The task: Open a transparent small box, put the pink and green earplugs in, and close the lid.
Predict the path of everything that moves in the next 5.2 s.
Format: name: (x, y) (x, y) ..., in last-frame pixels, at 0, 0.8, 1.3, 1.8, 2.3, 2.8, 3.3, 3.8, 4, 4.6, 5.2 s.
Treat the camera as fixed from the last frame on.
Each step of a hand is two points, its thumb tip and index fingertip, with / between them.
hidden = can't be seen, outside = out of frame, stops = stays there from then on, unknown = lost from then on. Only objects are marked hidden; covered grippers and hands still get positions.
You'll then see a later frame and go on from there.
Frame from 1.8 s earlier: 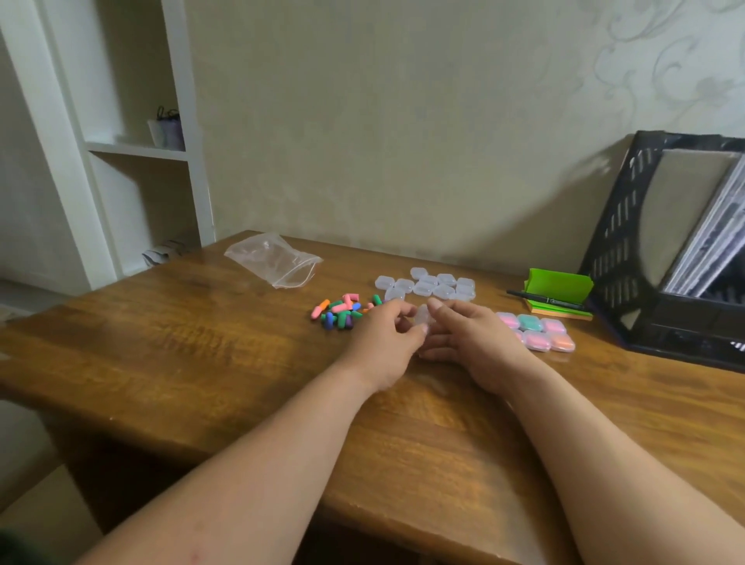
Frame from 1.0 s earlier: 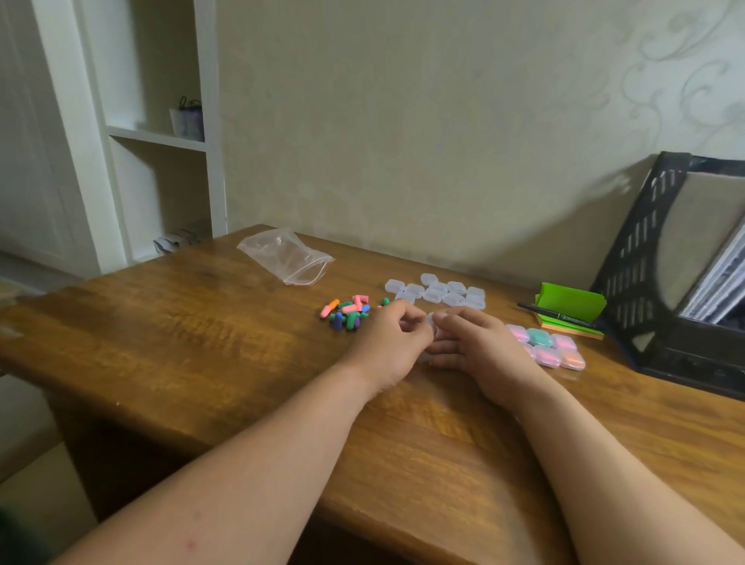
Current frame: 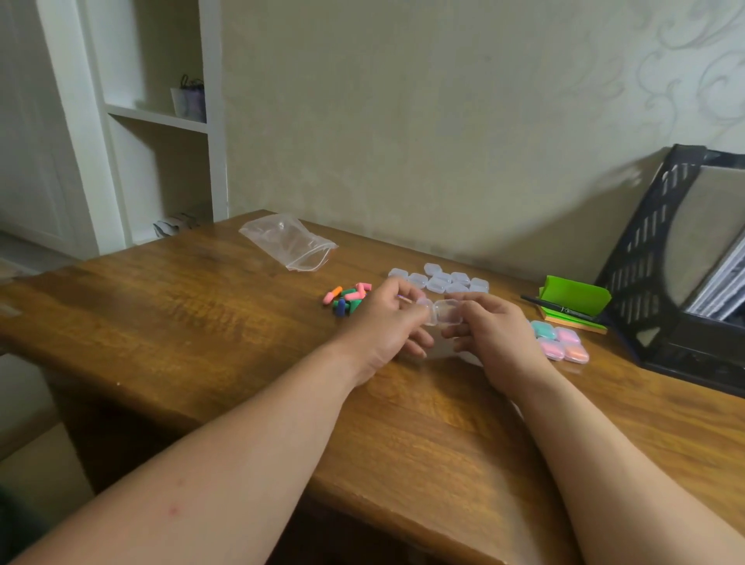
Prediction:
small transparent box: (440, 311) (351, 279) (337, 285) (351, 288) (381, 295) (330, 283) (334, 285) (339, 283) (340, 283) (364, 288) (368, 286)
green earplug: hidden hidden hidden (382, 291) (380, 301) (333, 290) (337, 292) (341, 292) (343, 292) (364, 294) (366, 294)
green earplug: hidden hidden hidden hidden hidden (394, 305) (394, 305) (401, 297) (404, 294) (414, 283) (372, 294)
left hand: (430, 310)/(427, 302) (352, 274)/(368, 285) (333, 275)/(358, 282) (342, 280)/(372, 288) (378, 285)/(402, 297) (331, 278)/(356, 282) (331, 278)/(360, 282) (332, 276)/(364, 282) (335, 275)/(367, 283) (362, 284)/(389, 293) (363, 278)/(385, 287)
right hand: (457, 306)/(444, 302) (412, 299)/(408, 297) (377, 302)/(376, 299) (396, 292)/(390, 293) (398, 299)/(393, 301) (441, 286)/(438, 276) (400, 307)/(392, 291) (395, 305)/(401, 301) (408, 308)/(408, 301) (422, 277)/(423, 280) (378, 288)/(383, 298)

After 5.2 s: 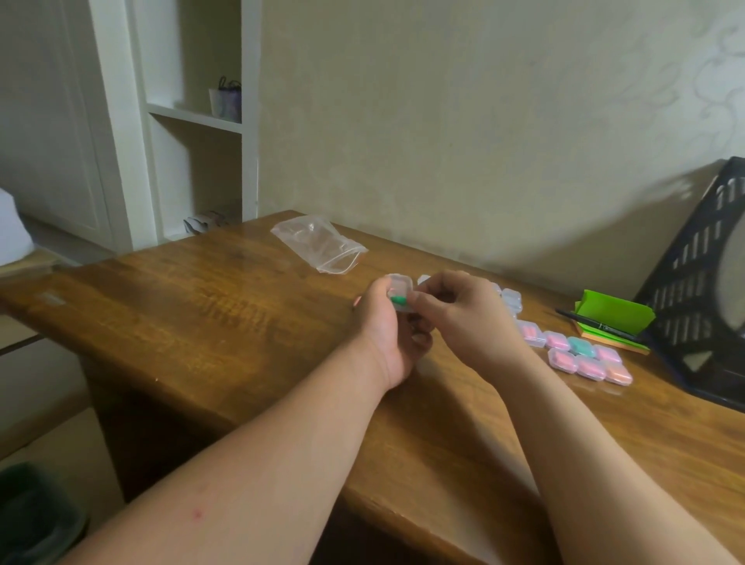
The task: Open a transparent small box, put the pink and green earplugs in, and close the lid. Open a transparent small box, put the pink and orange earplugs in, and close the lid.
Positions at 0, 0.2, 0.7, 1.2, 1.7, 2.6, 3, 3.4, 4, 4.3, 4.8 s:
small transparent box: (400, 292) (402, 293) (403, 292) (408, 299) (410, 296) (554, 341) (630, 381) (626, 388) hidden hidden hidden
small transparent box: (506, 312) (506, 312) (506, 312) (506, 312) (506, 312) (506, 312) (506, 312) (506, 312) (506, 312) (506, 312) (487, 320)
left hand: (397, 284)/(418, 293) (396, 285)/(420, 296) (396, 277)/(426, 286) (392, 280)/(423, 292) (400, 275)/(438, 288) (467, 304)/(470, 320) (496, 344)/(500, 359) (494, 343)/(499, 357) (474, 320)/(480, 336) (467, 316)/(471, 331) (466, 314)/(470, 330)
right hand: (414, 295)/(418, 305) (420, 285)/(419, 295) (404, 320)/(416, 260) (408, 304)/(407, 295) (411, 300)/(412, 295) (541, 347)/(548, 331) (619, 388)/(629, 371) (621, 394)/(622, 372) (599, 347)/(597, 332) (526, 327)/(525, 299) (494, 316)/(493, 311)

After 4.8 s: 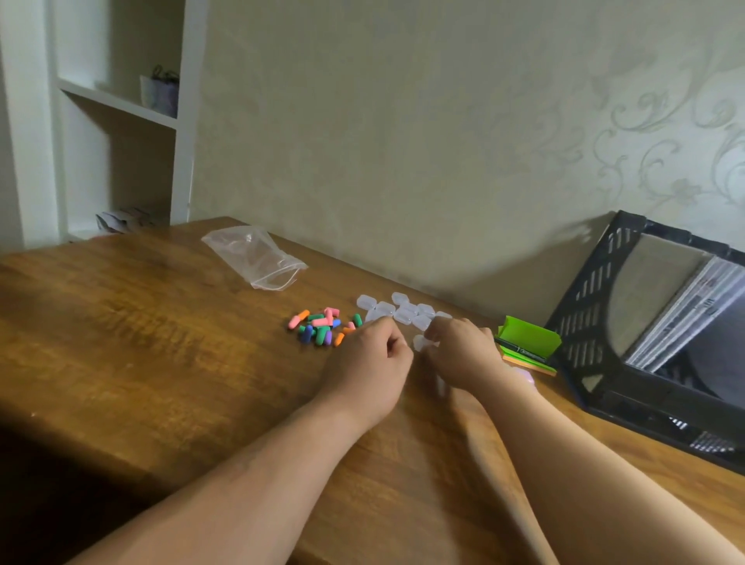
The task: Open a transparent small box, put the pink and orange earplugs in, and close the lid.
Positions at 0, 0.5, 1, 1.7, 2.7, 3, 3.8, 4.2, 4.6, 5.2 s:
small transparent box: (421, 343) (421, 331) (417, 347) (419, 356) (416, 359) (417, 365) (301, 314) (297, 318) (331, 324) (340, 330)
pink earplug: (373, 332) (373, 332) (373, 332) (373, 332) (373, 332) (373, 332) (373, 332) (371, 330) (373, 326) (341, 335)
left hand: (401, 339)/(404, 355) (389, 327)/(394, 336) (420, 345)/(410, 337) (424, 359)/(414, 341) (407, 350)/(415, 337) (421, 367)/(412, 353) (294, 302)/(320, 309) (291, 308)/(320, 310) (334, 316)/(354, 321) (344, 322)/(363, 324)
right hand: (428, 340)/(427, 334) (419, 339)/(421, 325) (430, 346)/(421, 332) (421, 351)/(414, 350) (422, 354)/(418, 351) (435, 348)/(424, 351) (401, 340)/(394, 346) (382, 324)/(389, 321) (378, 321)/(384, 327) (351, 337)/(358, 338)

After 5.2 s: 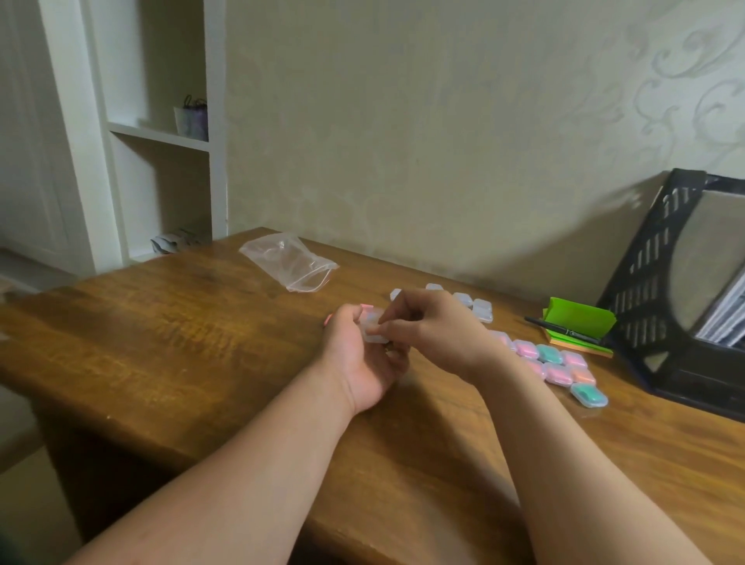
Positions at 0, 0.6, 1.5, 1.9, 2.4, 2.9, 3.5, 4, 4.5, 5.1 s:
small transparent box: (372, 325) (334, 311) (354, 309) (358, 309) (360, 311) (361, 309) (364, 311) (364, 310) (460, 333) (576, 361)
pink earplug: (374, 330) (334, 316) (354, 314) (356, 315) (357, 318) hidden hidden hidden hidden hidden
pink earplug: (385, 336) (385, 336) (414, 289) (357, 316) (362, 322) hidden hidden hidden hidden hidden
left hand: (376, 317)/(395, 317) (335, 308)/(356, 303) (348, 305)/(378, 304) (354, 308)/(378, 305) (357, 305)/(382, 308) (351, 296)/(389, 302) (357, 295)/(400, 303) (355, 293)/(395, 304) (366, 310)/(387, 310) (434, 325)/(436, 336)
right hand: (383, 331)/(391, 331) (409, 324)/(408, 322) (416, 285)/(424, 292) (358, 313)/(369, 317) (364, 318)/(379, 275) (364, 328)/(367, 281) (368, 314)/(372, 314) (374, 311)/(378, 308) (374, 318)/(364, 300) (569, 358)/(576, 348)

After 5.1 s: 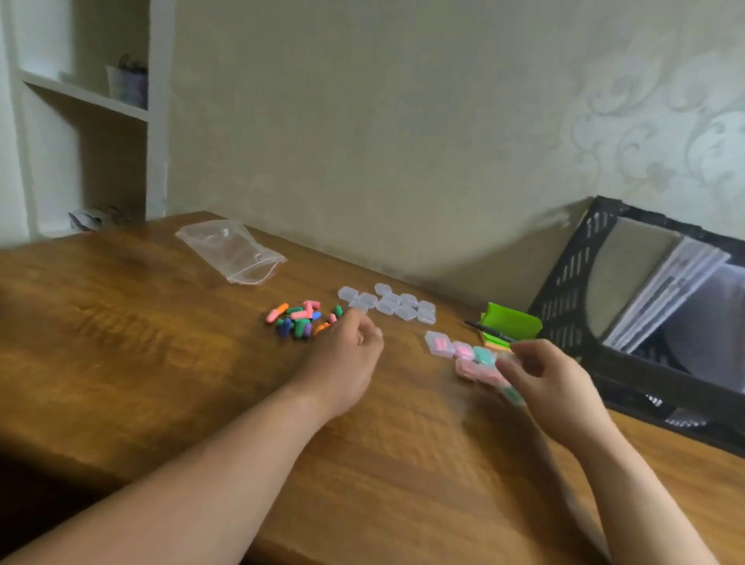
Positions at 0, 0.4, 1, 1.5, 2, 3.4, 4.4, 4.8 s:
small transparent box: (505, 361) (487, 386) (491, 390) stops
small transparent box: (405, 312) (405, 312) (405, 312) (404, 310) hidden (379, 342) stops
left hand: (378, 324)/(379, 335) (375, 328)/(378, 334) (370, 329)/(379, 313) (377, 338)/(380, 336) (373, 339)/(371, 348) (384, 347)/(375, 348) (389, 355)/(377, 351) (388, 351)/(374, 354)
right hand: (499, 359)/(506, 349) (474, 386)/(479, 373) (472, 353)/(471, 346) (414, 314)/(410, 302) (383, 344)/(384, 339) (383, 337)/(378, 335) (383, 349)/(379, 343) (383, 338)/(379, 339)

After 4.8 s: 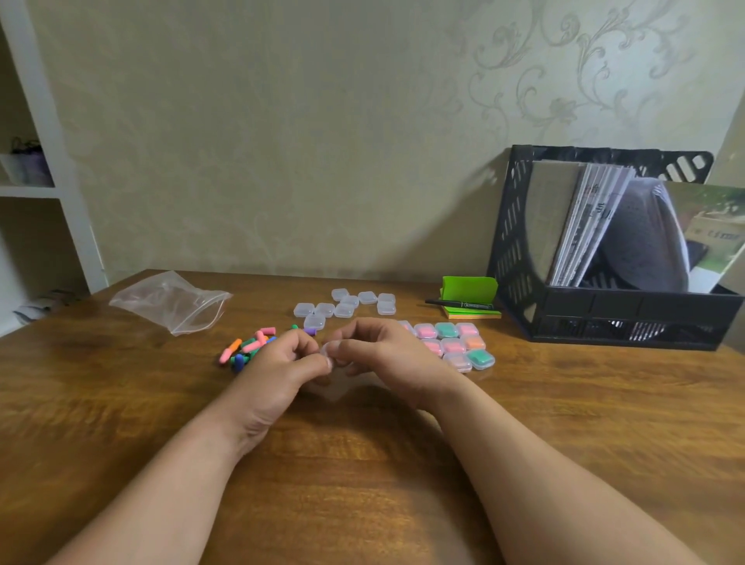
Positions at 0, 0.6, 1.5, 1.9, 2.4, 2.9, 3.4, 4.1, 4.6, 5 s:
small transparent box: (327, 352) (309, 351) (263, 337) (211, 347) (231, 341) (258, 348) (252, 347) (210, 349) (232, 342) (244, 344)
orange earplug: hidden hidden hidden (288, 351) (278, 348) (265, 343) (259, 348) (217, 353) (241, 346) (252, 347)
orange earplug: hidden hidden hidden (279, 357) hidden hidden hidden hidden hidden (261, 319)
left hand: (335, 359)/(327, 365) (317, 347)/(316, 338) (260, 310)/(298, 336) (212, 336)/(241, 337) (237, 330)/(262, 336) (268, 339)/(281, 334) (266, 335)/(278, 333) (223, 340)/(237, 338) (239, 335)/(266, 334) (258, 338)/(270, 336)
right hand: (331, 347)/(327, 349) (336, 342)/(328, 329) (341, 323)/(328, 334) (317, 344)/(310, 340) (295, 342)/(297, 341) (278, 341)/(279, 342) (282, 322)/(280, 322) (275, 356)/(281, 348) (291, 361)/(289, 357) (268, 317)/(270, 320)

